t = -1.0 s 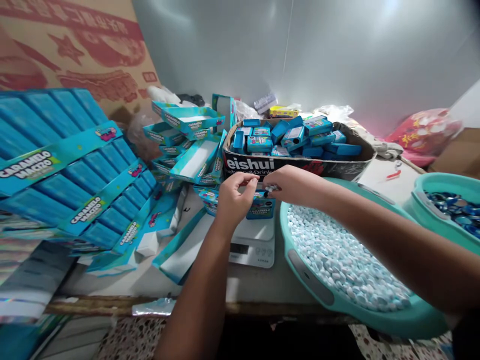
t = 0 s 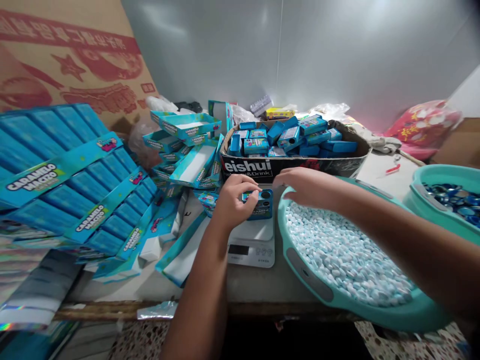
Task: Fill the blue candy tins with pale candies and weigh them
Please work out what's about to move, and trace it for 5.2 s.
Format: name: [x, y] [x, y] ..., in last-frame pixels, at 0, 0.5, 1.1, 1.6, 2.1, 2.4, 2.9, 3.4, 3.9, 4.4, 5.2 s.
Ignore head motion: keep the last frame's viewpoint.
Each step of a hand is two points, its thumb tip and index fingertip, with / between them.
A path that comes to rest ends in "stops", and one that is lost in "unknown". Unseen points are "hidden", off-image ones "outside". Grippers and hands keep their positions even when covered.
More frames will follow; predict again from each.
left hand: [258, 192]/[263, 193] [224, 171]/[227, 164] [228, 171]/[234, 170] [229, 172]/[238, 174] [239, 174]/[245, 177] [243, 175]/[247, 177] [235, 173]/[240, 175] [247, 176]/[249, 178] [263, 191]/[267, 181] [244, 175]/[240, 160] [279, 197]/[271, 182]
right hand: [287, 196]/[276, 190] [311, 235]/[306, 224] [305, 218]/[305, 218] [299, 209]/[304, 208] [289, 193]/[286, 195] [280, 190]/[263, 183] [317, 212]/[300, 203] [311, 222]/[293, 207] [306, 222]/[295, 213] [305, 220]/[295, 214] [303, 226]/[295, 217]

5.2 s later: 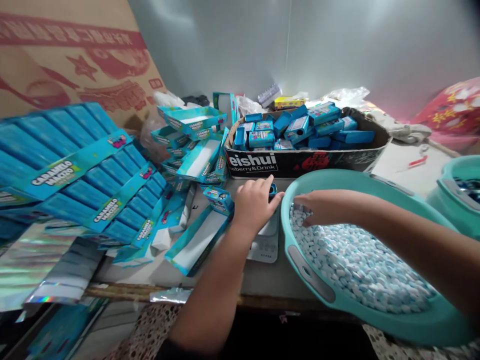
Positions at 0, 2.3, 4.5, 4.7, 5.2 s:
blue candy tin with round opening: [269, 192] [309, 165] [318, 169] [318, 173] [346, 208]
handful of pale candies: hidden hidden hidden [355, 195] [399, 173]
right hand: [308, 222]/[299, 212] [322, 172]/[310, 121] unknown

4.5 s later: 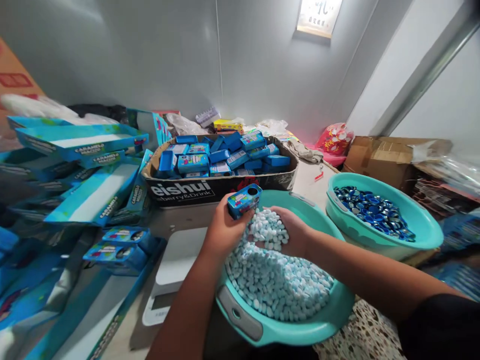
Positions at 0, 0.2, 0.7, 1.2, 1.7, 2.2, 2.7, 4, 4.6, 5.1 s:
blue candy tin with round opening: [245, 200] [245, 204] [271, 233] [273, 233] [271, 233] [270, 232] [271, 232] [269, 231] [266, 222] [259, 218]
handful of pale candies: hidden [275, 220] [300, 198] [297, 201] [297, 202] [296, 204] [296, 204] [282, 204] hidden hidden
left hand: [254, 212]/[246, 200] [254, 213]/[246, 200] [268, 247]/[269, 238] [270, 251]/[272, 237] [270, 250]/[271, 236] [270, 250]/[271, 236] [269, 250]/[270, 238] [267, 249]/[266, 240] [264, 236]/[262, 229] [258, 231]/[260, 221]

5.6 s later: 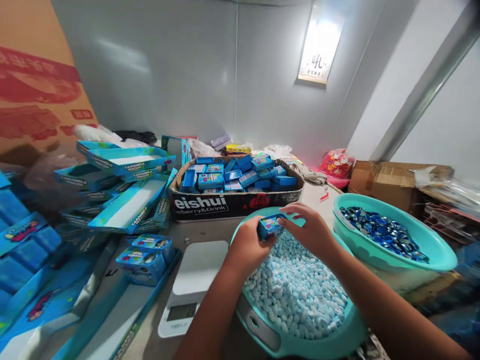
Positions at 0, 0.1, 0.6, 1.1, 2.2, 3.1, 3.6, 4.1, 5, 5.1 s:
blue candy tin with round opening: [271, 227] [272, 226] [251, 212] [206, 246] [205, 248] [205, 248] [210, 216] [257, 244] [257, 238] [257, 239]
left hand: [275, 238]/[274, 224] [274, 238]/[274, 223] [255, 216]/[238, 193] [200, 246]/[204, 232] [160, 216]/[151, 213] [199, 225]/[194, 221] [220, 225]/[203, 210] [261, 254]/[252, 232] [264, 246]/[254, 231] [264, 246]/[254, 231]
right hand: [281, 217]/[280, 211] [280, 218]/[280, 210] [277, 209]/[271, 213] [252, 254]/[248, 243] [273, 258]/[265, 263] [268, 254]/[262, 251] [270, 273]/[260, 260] [266, 230]/[262, 229] [263, 225]/[260, 221] [263, 227]/[260, 222]

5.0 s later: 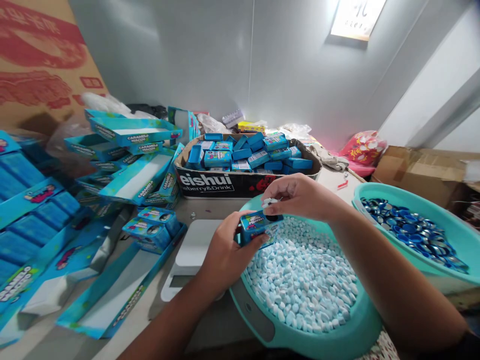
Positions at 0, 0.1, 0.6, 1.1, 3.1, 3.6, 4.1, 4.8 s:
small pinch of pale candies: [269, 202] [269, 203] [260, 213] hidden hidden hidden hidden hidden
right hand: [265, 212]/[263, 207] [266, 214]/[263, 207] [263, 206]/[266, 209] [260, 202]/[259, 209] [266, 191]/[269, 205] [278, 258]/[265, 242] unknown

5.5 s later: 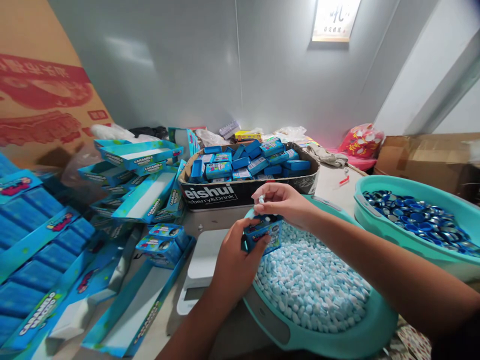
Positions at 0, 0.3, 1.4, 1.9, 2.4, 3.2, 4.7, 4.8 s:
blue candy tin with round opening: [263, 234] [262, 234] [263, 231] [261, 231] [243, 219] [199, 248] [201, 246] [203, 243]
left hand: [265, 235]/[256, 223] [265, 236]/[256, 223] [261, 235]/[264, 215] [263, 236]/[247, 204] [242, 222]/[210, 195] [183, 209]/[179, 199] [201, 250]/[205, 233] [206, 243]/[208, 228]
right hand: [256, 209]/[255, 199] [259, 205]/[259, 203] [266, 202]/[242, 202] [268, 219]/[238, 189] [263, 198]/[249, 194] [273, 273]/[259, 250] unknown

